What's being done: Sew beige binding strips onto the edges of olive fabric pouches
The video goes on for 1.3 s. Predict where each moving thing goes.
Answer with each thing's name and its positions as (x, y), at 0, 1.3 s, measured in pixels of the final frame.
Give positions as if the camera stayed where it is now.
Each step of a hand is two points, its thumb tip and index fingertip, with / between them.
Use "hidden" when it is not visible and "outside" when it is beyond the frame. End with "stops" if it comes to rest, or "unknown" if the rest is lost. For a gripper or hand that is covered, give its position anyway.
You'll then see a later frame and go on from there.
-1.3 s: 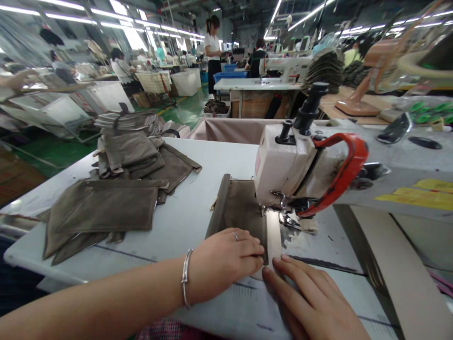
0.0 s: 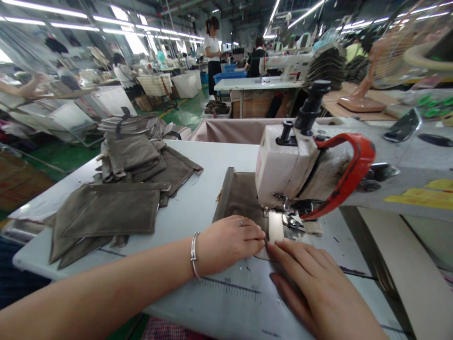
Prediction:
olive fabric pouch: (241, 200) (240, 182)
left hand: (261, 252)/(267, 249) (258, 223)/(265, 220)
right hand: (279, 277)/(270, 249) (272, 245)/(269, 219)

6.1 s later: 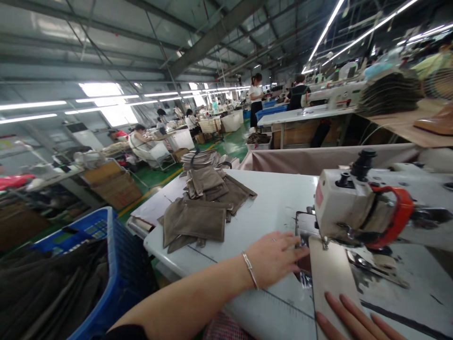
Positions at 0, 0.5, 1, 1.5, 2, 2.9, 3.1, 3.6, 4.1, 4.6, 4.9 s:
olive fabric pouch: (201, 220) (201, 232) (250, 258) (264, 291) (301, 300) (307, 290) (304, 290) (303, 300) (304, 302) (303, 285) (301, 287)
beige binding strip: (334, 288) (335, 295) (336, 303) (340, 324) (357, 331) (361, 336) outside (359, 337) (359, 339) (353, 319) (354, 325)
left hand: (290, 261)/(300, 244) (220, 215)/(223, 206) (240, 219)/(242, 198) (287, 241)/(285, 240) (318, 249)/(319, 251) (332, 326)/(341, 305) outside (329, 280)/(334, 260) (328, 278)/(334, 260) outside outside

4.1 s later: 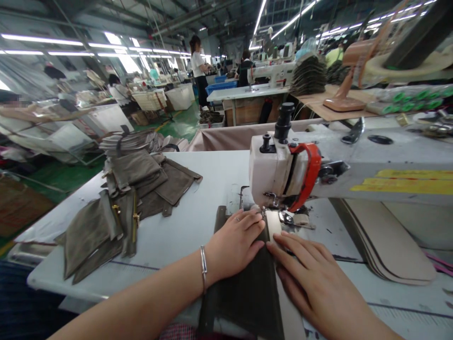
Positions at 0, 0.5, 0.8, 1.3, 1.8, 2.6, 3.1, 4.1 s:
olive fabric pouch: (242, 279) (244, 259) (242, 261) (244, 266) (242, 249) (240, 231) (239, 215) (238, 193)
beige binding strip: (285, 288) (281, 274) (282, 277) (281, 270) (279, 258) (276, 239) (275, 229) (270, 216)
left hand: (264, 244)/(269, 227) (266, 331)/(272, 303) (266, 334)/(273, 332) (272, 296)/(278, 253) (270, 268)/(274, 236) (265, 286)/(270, 282) (266, 264)/(267, 263) (263, 233)/(265, 228)
right hand: (286, 271)/(270, 246) (301, 310)/(277, 281) (304, 326)/(280, 294) (293, 318)/(277, 297) (292, 299)/(276, 277) (301, 293)/(277, 272) (297, 285)/(277, 265) (277, 256)/(269, 228)

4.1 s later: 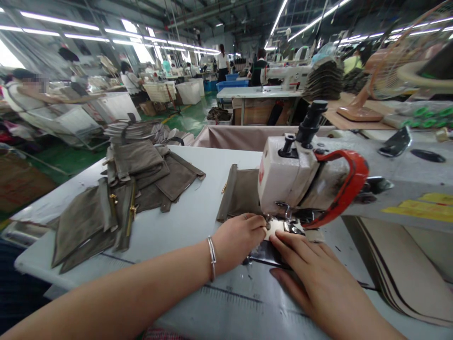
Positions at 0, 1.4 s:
left hand: (265, 242)/(267, 237) (258, 227)/(268, 226)
right hand: (278, 270)/(272, 238) (274, 260)/(271, 230)

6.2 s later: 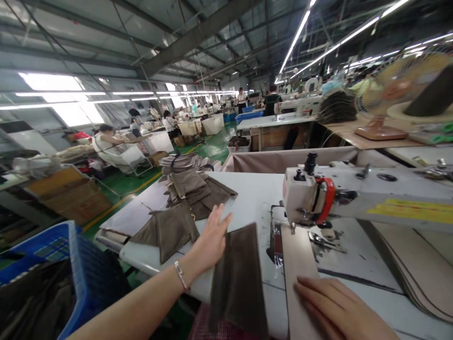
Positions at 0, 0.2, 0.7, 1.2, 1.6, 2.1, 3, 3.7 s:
olive fabric pouch: (237, 279) (244, 283) (269, 284) (275, 276) (276, 278) (277, 270) (274, 278) (276, 265)
beige binding strip: hidden (302, 286) (314, 293) (315, 291) (316, 292) (320, 299) (315, 292) (314, 287)
left hand: (225, 232)/(230, 212) (253, 238)/(253, 231) (282, 235)/(282, 234) (288, 232)/(288, 233) (289, 230)/(289, 230) outside (293, 251)/(298, 241) (304, 336)/(312, 315)

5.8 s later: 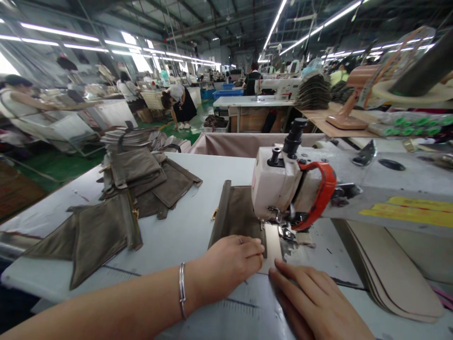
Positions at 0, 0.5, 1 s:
olive fabric pouch: (237, 217) (237, 204) (237, 197)
beige binding strip: (273, 239) (270, 230) (269, 227)
left hand: (258, 271)/(267, 262) (260, 250)/(263, 246) (258, 239)/(263, 235)
right hand: (289, 300)/(273, 274) (279, 279)/(270, 251) (274, 265)/(269, 236)

